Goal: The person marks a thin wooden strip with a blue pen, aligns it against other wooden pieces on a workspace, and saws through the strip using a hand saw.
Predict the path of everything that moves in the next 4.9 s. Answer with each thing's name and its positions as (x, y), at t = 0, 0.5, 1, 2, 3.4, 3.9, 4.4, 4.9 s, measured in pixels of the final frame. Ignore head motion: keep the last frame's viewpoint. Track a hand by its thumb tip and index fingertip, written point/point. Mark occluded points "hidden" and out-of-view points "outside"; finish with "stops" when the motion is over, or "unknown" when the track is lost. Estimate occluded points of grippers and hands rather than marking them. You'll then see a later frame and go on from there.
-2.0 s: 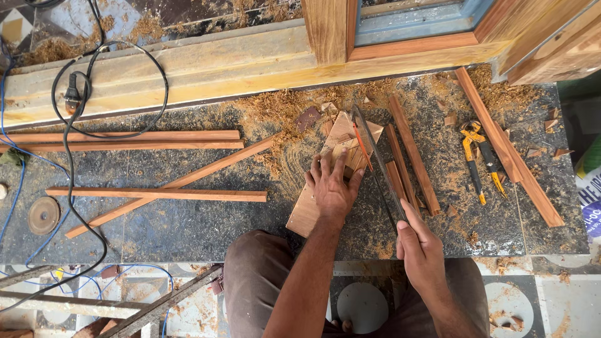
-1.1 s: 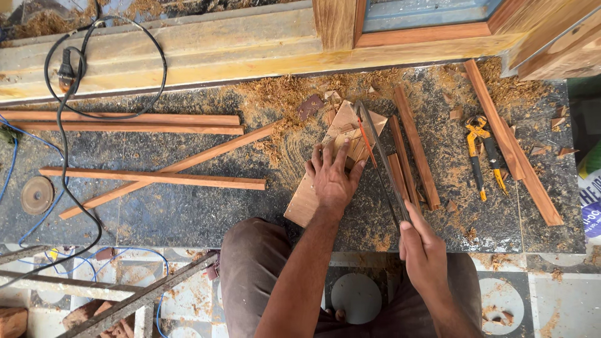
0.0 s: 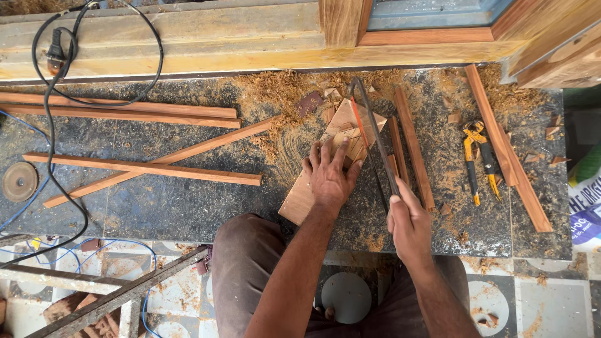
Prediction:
hacksaw with orange and black blade: (374, 146) (377, 158) (372, 157) (327, 163) (319, 157) (323, 160) (331, 171) (331, 171)
plywood cutting jig board: (331, 163) (330, 163) (327, 168) (290, 175) stops
left hand: (361, 164)/(347, 140) (361, 164)/(347, 140) (354, 164)/(339, 143) (320, 166)/(304, 148) (316, 171)/(301, 152) stops
right hand: (396, 201)/(398, 179) (400, 216)/(401, 193) (395, 208)/(397, 186) (356, 207)/(356, 190) (350, 211)/(348, 191) (353, 213)/(352, 194) (361, 220)/(361, 200) (359, 216)/(359, 197)

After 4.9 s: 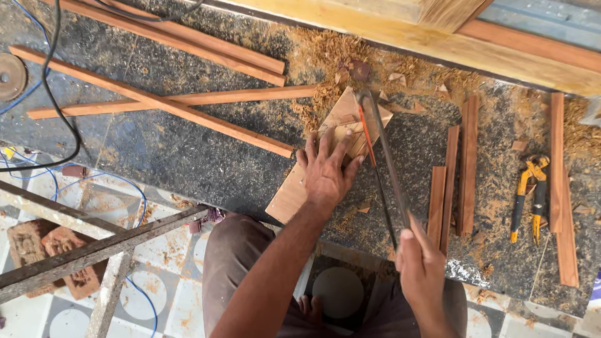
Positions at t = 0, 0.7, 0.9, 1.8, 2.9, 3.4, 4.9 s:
hacksaw with orange and black blade: (385, 169) (367, 110) (385, 165) (379, 152) (371, 129) (367, 110) (362, 109)
right hand: (406, 228)/(406, 205) (387, 172)/(389, 148) (404, 225)/(405, 202) (400, 217)/(401, 196) (395, 197)/(397, 182) (389, 174)/(390, 155) (383, 170)/(385, 151)

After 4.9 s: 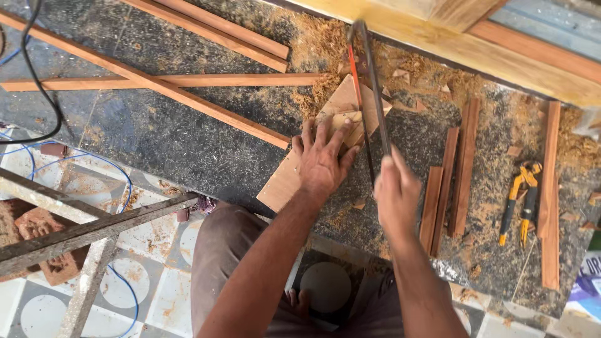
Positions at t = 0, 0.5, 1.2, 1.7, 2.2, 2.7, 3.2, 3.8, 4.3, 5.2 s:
hacksaw with orange and black blade: (370, 99) (377, 122) (376, 97) (374, 94) (372, 91) (374, 101) (379, 128) (378, 122) (375, 99) (374, 98)
right hand: (387, 163)/(389, 144) (394, 198)/(395, 179) (390, 167)/(392, 148) (392, 161)/(393, 144) (388, 160)/(392, 141) (390, 171)/(394, 155) (396, 200)/(397, 180) (398, 192)/(401, 174) (394, 168)/(388, 161) (390, 172)/(393, 154)

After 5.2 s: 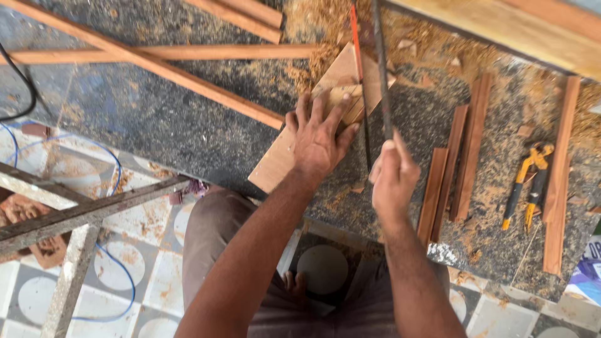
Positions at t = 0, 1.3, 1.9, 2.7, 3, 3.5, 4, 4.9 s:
hacksaw with orange and black blade: (373, 70) (384, 110) (383, 128) (387, 86) (492, 181) (534, 201) stops
plywood cutting jig board: (320, 120) (368, 113) (357, 123) (367, 130) (364, 142) (364, 154) stops
short thin wooden strip: hidden (321, 176) (316, 178) (325, 175) (323, 174) (332, 139) (382, 271) (248, 159)
left hand: (355, 127)/(349, 97) (359, 112)/(343, 80) (350, 111)/(333, 84) (358, 116)/(344, 85) (359, 117)/(342, 84) (337, 139)/(328, 124) (395, 262)/(405, 240) (245, 112)/(240, 124)
right hand: (389, 151)/(392, 132) (390, 195)/(393, 171) (395, 208)/(392, 185) (393, 172)/(396, 147) (475, 251)/(489, 231) (492, 243)/(516, 233) (431, 260)/(435, 232) (377, 194)/(385, 181)

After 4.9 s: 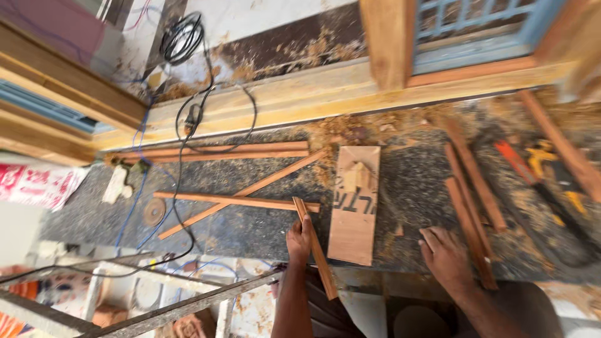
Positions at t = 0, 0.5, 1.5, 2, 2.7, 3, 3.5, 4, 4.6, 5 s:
plywood cutting jig board: (355, 205) (355, 205) (355, 205) (355, 205) (355, 205) (365, 214) (361, 205) (355, 208) stops
short thin wooden strip: (316, 248) (313, 212) (297, 259) (395, 269) (428, 236) (428, 236) (428, 236) (422, 226) (414, 262) (414, 264)
reddish-brown wooden strip: (474, 174) (474, 174) (474, 174) (474, 174) (474, 174) (480, 169) (503, 182) (478, 254) (440, 256) (431, 260)
left hand: (305, 216)/(305, 226) (313, 189)/(310, 198) (280, 239)/(288, 247) (370, 250)/(373, 257) (457, 336)/(468, 295) (395, 244)/(370, 219) (372, 243)/(352, 217) (431, 239)/(414, 230) (421, 265)/(421, 263) (419, 266)/(421, 262)
right hand: (421, 242)/(424, 231) (418, 273)/(433, 260) (365, 230)/(363, 221) (399, 290)/(396, 294) (447, 261)/(412, 258) (493, 222)/(490, 212) (519, 221)/(508, 222) (483, 299)/(478, 281) (446, 305)/(444, 282) (437, 311)/(438, 285)

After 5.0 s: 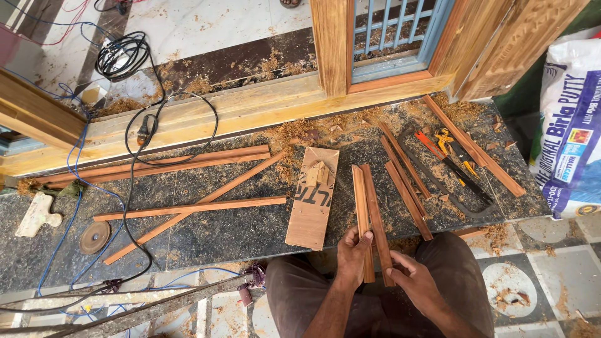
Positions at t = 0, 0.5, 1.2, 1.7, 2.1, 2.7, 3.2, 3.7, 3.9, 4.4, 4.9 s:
short thin wooden strip: (363, 223) (355, 226) (357, 231) (357, 232) (355, 229) (360, 220) (368, 212) (373, 190) stops
reddish-brown wooden strip: (377, 225) (372, 227) (370, 228) (370, 229) (367, 228) (372, 225) (373, 226) (406, 231) (407, 238) (400, 236) (385, 239)
left hand: (369, 233)/(370, 230) (356, 226)/(367, 231) (357, 230)/(370, 229) (364, 233)/(372, 229) (363, 229)/(371, 227) (366, 223)/(373, 222) (373, 218)/(379, 219) (371, 210)/(360, 197) (391, 208)/(382, 197) (393, 214)/(399, 211) (377, 218)/(385, 213)
right hand: (388, 271)/(387, 252) (385, 273)/(381, 256) (384, 275)/(380, 256) (384, 275)/(383, 253) (381, 272)/(386, 251) (384, 267)/(380, 247) (386, 260)/(382, 243) (426, 260)/(423, 246) (436, 267)/(419, 253) (425, 257)/(402, 258) (398, 274)/(393, 266)

